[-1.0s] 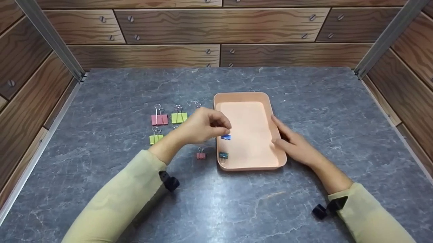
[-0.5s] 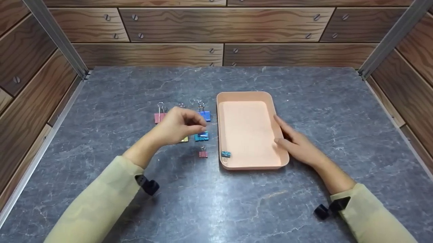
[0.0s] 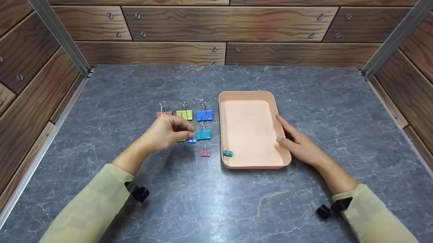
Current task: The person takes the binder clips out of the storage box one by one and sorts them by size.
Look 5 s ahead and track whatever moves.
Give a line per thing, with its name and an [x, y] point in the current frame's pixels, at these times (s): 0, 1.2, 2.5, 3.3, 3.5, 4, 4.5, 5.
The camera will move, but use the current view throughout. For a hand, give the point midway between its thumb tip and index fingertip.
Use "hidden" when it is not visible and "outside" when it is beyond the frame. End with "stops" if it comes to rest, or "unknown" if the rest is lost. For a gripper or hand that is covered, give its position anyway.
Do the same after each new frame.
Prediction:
small blue binder clip: [191, 140] [184, 155] stops
left hand: [201, 137] [194, 151] [190, 145] [217, 138] [229, 139] [241, 150] [238, 158] [238, 159]

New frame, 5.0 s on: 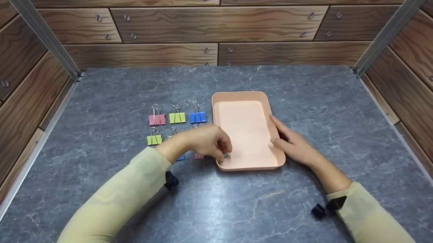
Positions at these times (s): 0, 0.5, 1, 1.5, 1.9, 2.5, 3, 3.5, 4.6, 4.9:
small teal binder clip: [225, 156] [227, 155] [229, 154] [231, 154] [229, 154] [224, 141] [192, 136] [168, 143] [153, 157] [153, 158]
left hand: [232, 160] [236, 156] [237, 157] [239, 156] [240, 153] [234, 139] [202, 134] [177, 140] [165, 152] [165, 153]

